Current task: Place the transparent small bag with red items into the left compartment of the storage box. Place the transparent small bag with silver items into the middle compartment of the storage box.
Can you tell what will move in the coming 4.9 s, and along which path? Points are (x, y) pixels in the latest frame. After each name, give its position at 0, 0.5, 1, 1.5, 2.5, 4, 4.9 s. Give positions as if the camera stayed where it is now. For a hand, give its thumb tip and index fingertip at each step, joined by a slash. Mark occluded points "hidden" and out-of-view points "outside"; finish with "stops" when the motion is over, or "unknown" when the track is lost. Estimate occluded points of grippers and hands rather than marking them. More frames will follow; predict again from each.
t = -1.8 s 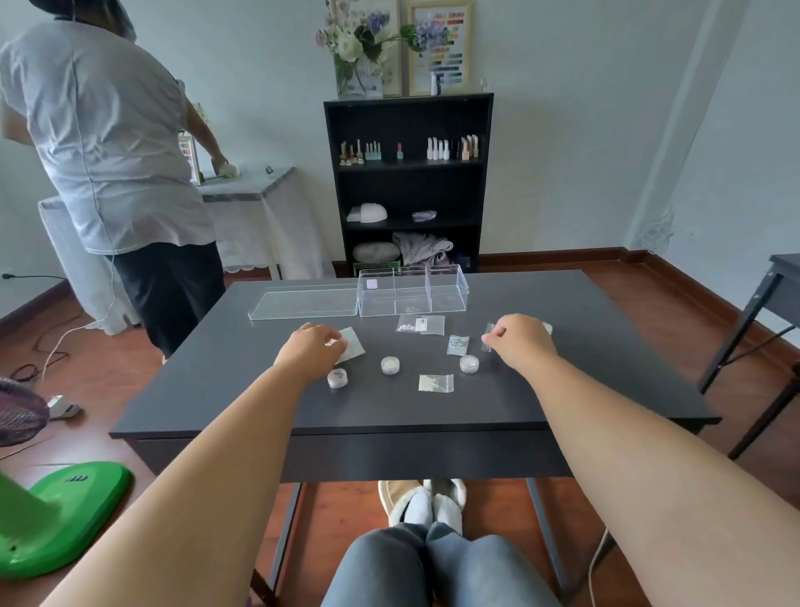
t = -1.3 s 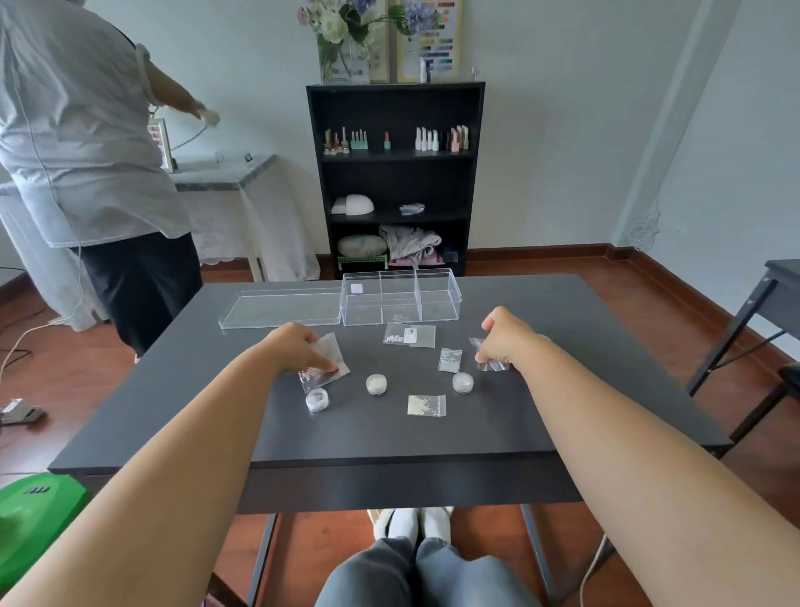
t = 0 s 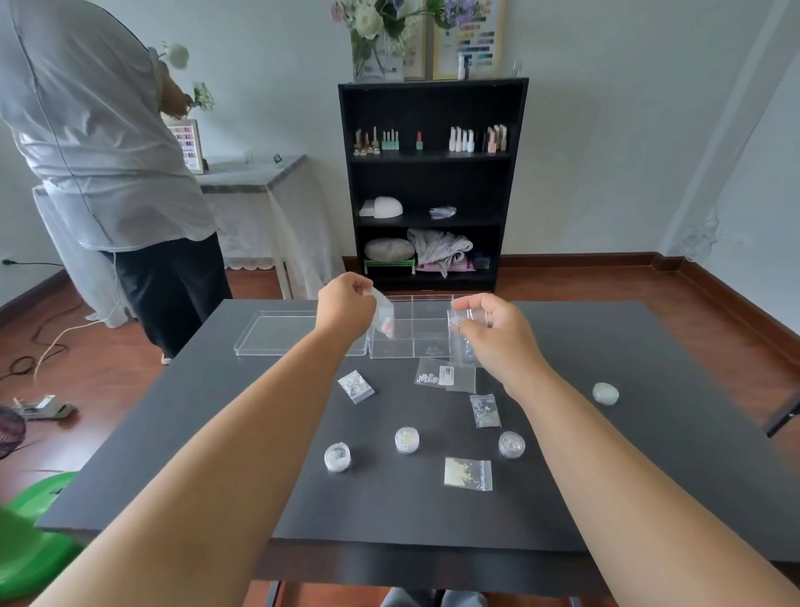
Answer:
clear bag with red items: (381, 317) (394, 325) (390, 317) (392, 321) (392, 346) stops
clear bag with silver items: (464, 337) (452, 345) (445, 342) (448, 335) (392, 320) (396, 338) hidden
clear bead bag with white label: (446, 374) (446, 374) (446, 374) (446, 374) (446, 374) (440, 380) (382, 323)
left hand: (359, 296)/(371, 285) (376, 305)/(381, 296) (392, 285)/(397, 294) (396, 287)/(400, 294) (363, 320)/(369, 306) (366, 345)/(379, 326) (367, 346)/(377, 330)
right hand: (463, 322)/(451, 307) (455, 327)/(441, 311) (454, 326)/(445, 311) (449, 322)/(443, 309) (411, 309)/(395, 302) (452, 384)/(436, 360) (400, 299)/(405, 325)

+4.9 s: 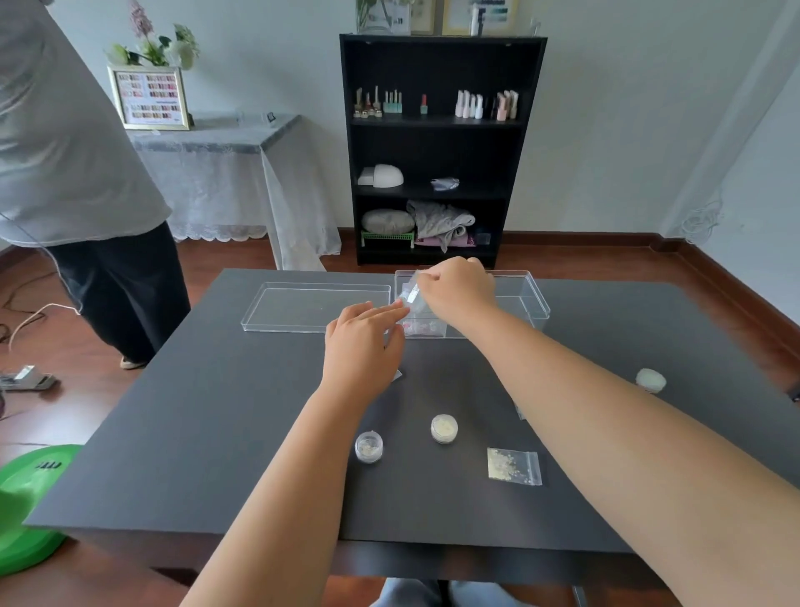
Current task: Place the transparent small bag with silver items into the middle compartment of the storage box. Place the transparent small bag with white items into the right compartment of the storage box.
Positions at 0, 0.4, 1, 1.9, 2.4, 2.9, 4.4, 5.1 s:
small bag with white-silver items: (394, 373) (394, 373) (394, 373) (377, 369) (477, 291) (479, 306) (468, 329) (468, 329)
small bag with silver rhinestones: (525, 398) (525, 398) (525, 398) (531, 396) (536, 388) (539, 367) (473, 315) (473, 315)
small bag with pale yellow items: (514, 467) (514, 467) (514, 467) (514, 467) (514, 467) (514, 467) (518, 462) (470, 285)
left hand: (395, 324)/(405, 305) (396, 323)/(409, 302) (379, 347)/(378, 334) (370, 375)/(372, 360) (467, 291)/(462, 293) (470, 286)/(487, 293) (531, 474)/(512, 440) (471, 277)/(474, 278)
right hand: (432, 272)/(440, 301) (422, 290)/(421, 303) (507, 324)/(474, 322) (528, 405)/(521, 375) (535, 409)/(542, 396) (543, 380)/(548, 373) (480, 289)/(461, 280) (508, 299)/(492, 279)

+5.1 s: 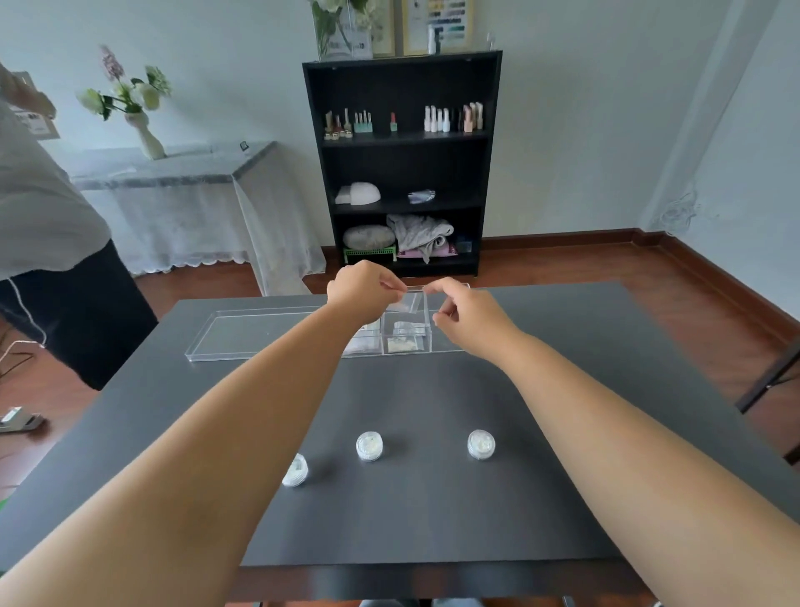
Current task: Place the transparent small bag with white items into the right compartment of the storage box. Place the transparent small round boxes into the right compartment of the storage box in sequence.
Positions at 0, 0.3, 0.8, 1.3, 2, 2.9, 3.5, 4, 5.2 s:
small bag with pale yellow items: (404, 302) (408, 312) (408, 320) (408, 320) (408, 320) (408, 320) (408, 320) (408, 320) hidden
small round clear jar: (369, 446) (369, 446) (369, 446) (369, 446) (425, 309) (442, 334) stops
small round clear jar: (481, 444) (481, 444) (481, 444) (482, 398) (482, 337) (467, 304) (463, 332) (459, 340) (459, 340)
small round clear jar: (295, 469) (295, 469) (295, 469) (295, 469) (295, 469) (295, 469) (295, 469) (295, 469) (417, 301)
small round clear jar: (582, 380) (582, 380) (582, 380) (582, 380) (582, 380) (582, 380) (582, 380) (582, 380) (553, 361)
left hand: (402, 294)/(406, 294) (407, 300)/(402, 301) (393, 321)/(387, 324) (379, 471)/(399, 436) (441, 317)/(418, 310) (450, 339)/(441, 332) (375, 354)/(378, 356) (333, 459)/(339, 424) (421, 307)/(434, 291)
right hand: (439, 312)/(423, 294) (438, 313)/(425, 298) (479, 326)/(459, 318) (469, 461)/(468, 428) (468, 339)/(478, 307) (462, 304)/(462, 283) (455, 334)/(463, 325) (483, 312)/(482, 317) (535, 364)/(546, 358)

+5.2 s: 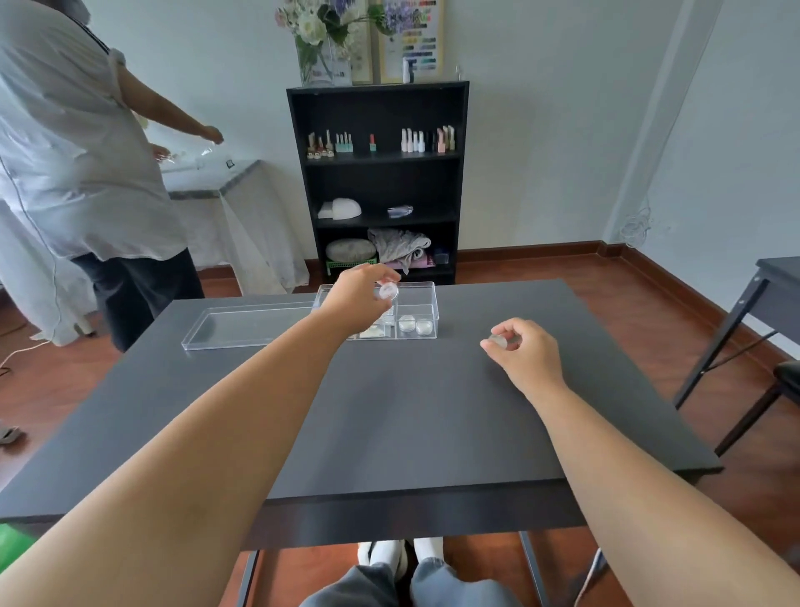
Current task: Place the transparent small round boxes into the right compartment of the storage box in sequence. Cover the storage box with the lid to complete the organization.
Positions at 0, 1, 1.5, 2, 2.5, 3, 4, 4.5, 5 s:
small round clear jar: (386, 292) (409, 312) stops
small round clear jar: (500, 340) (504, 336) (429, 290) (422, 310) stops
clear rectangular plastic lid: (249, 325) (249, 325) (249, 325) (249, 325) (249, 325) (249, 325) (233, 369) (341, 384) (357, 339)
left hand: (388, 296)/(399, 282) (402, 303)/(404, 307) (381, 296)/(378, 276) (382, 296)/(380, 275) (382, 297)/(380, 275) (384, 290)/(379, 272) (235, 388)/(242, 390) (310, 381)/(319, 386) (295, 338)/(270, 300)
right hand: (484, 343)/(493, 337) (492, 336)/(498, 330) (429, 291)/(420, 268) (425, 305)/(411, 303) (422, 306)/(411, 310) (427, 294)/(414, 301) (432, 345)/(429, 329) (383, 391)/(380, 384) (420, 342)/(419, 324)

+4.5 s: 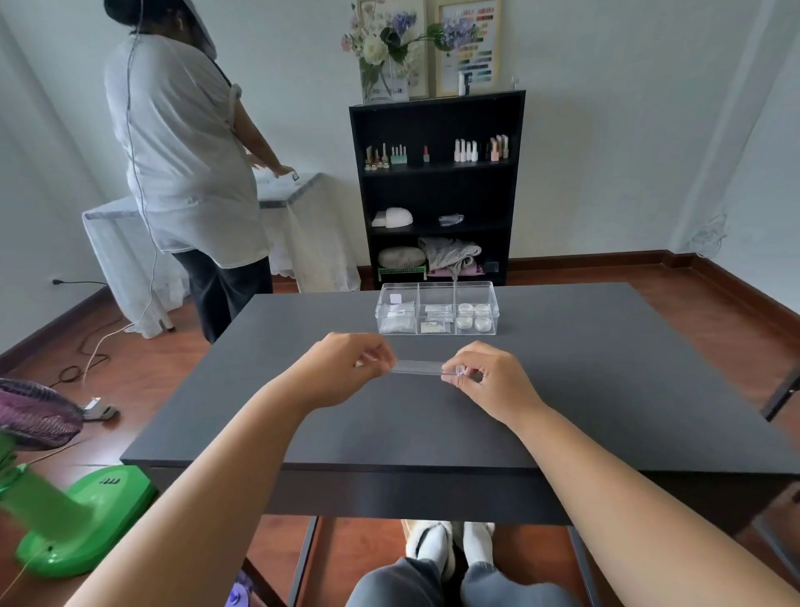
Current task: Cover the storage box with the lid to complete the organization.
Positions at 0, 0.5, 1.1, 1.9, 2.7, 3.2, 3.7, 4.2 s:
clear rectangular plastic lid: (412, 367) (425, 327) (439, 287) (436, 293) (436, 295) (434, 295) (435, 296) (434, 288)
left hand: (385, 361)/(393, 366) (369, 325)/(348, 290) (383, 293)/(375, 274) (380, 298)/(375, 291) (390, 305)/(382, 292) (439, 318)/(430, 291) (435, 319)/(428, 294) (421, 313)/(428, 286)
right hand: (447, 377)/(445, 371) (485, 333)/(484, 317) (505, 300)/(498, 302) (497, 295)/(489, 307) (494, 300)/(502, 288) (466, 314)/(462, 293) (467, 314)/(462, 296) (470, 310)/(461, 288)

